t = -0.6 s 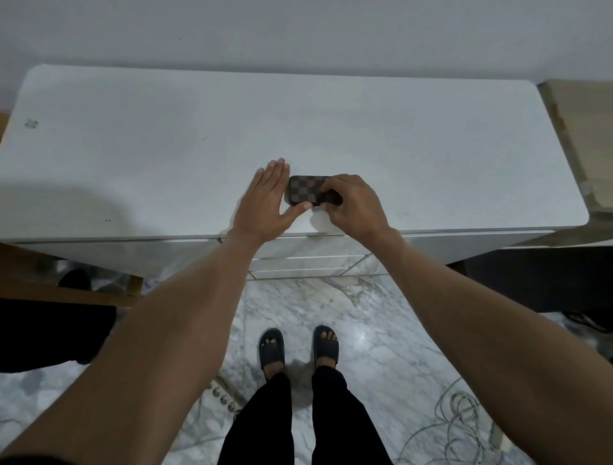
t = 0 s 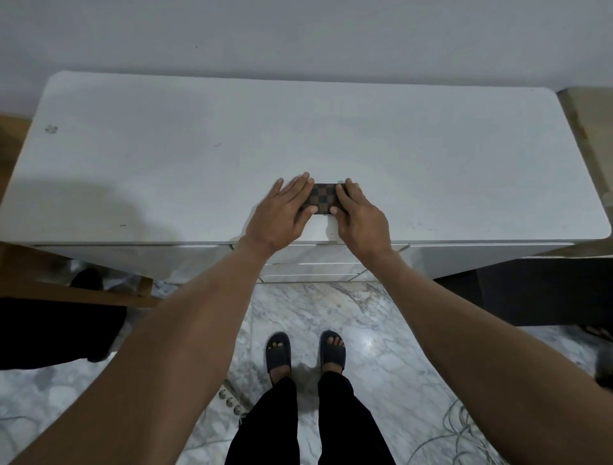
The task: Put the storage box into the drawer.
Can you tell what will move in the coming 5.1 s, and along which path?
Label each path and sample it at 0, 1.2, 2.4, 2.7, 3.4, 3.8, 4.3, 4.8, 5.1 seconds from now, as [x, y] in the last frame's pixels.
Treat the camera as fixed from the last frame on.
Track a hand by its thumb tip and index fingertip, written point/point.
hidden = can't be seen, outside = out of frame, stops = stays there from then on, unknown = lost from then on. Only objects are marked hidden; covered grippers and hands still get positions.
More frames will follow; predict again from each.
brown checkered storage box: [325, 198] [331, 207] [331, 207] [331, 207] [326, 202] [324, 200] [337, 250] [316, 271] [312, 268]
white drawer: [321, 254] [321, 258] [322, 285] [323, 291] [314, 290] stops
left hand: [310, 204]/[306, 179] [287, 275]/[266, 244] [284, 349]/[263, 319] [286, 351]/[263, 318] [285, 230]/[253, 198] [286, 224]/[251, 191] [287, 225]/[252, 190] [285, 222]/[250, 189] [282, 219]/[248, 188]
right hand: [336, 208]/[340, 188] [360, 278]/[375, 247] [365, 354]/[383, 319] [371, 346]/[382, 325] [326, 217]/[338, 184] [314, 216]/[323, 183] [325, 270]/[338, 234] [309, 290]/[317, 257] [308, 286]/[313, 255]

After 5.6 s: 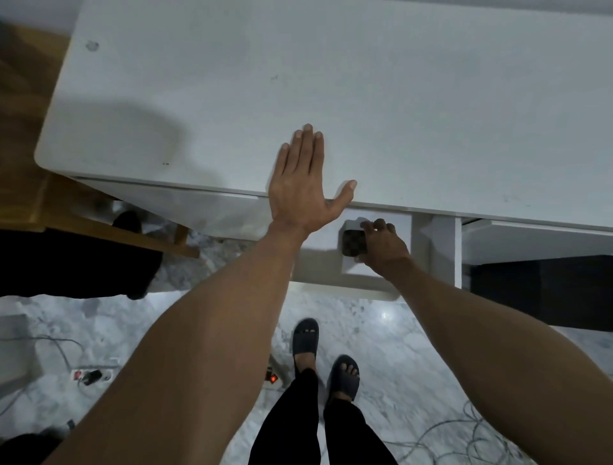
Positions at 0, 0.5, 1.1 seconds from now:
white drawer: [362, 263] [362, 263] [376, 263]
left hand: [345, 175]/[310, 134] [337, 216]/[305, 176] [334, 327]/[308, 284]
right hand: [357, 261]/[365, 224] [406, 265]/[427, 234] [421, 346]/[447, 304]

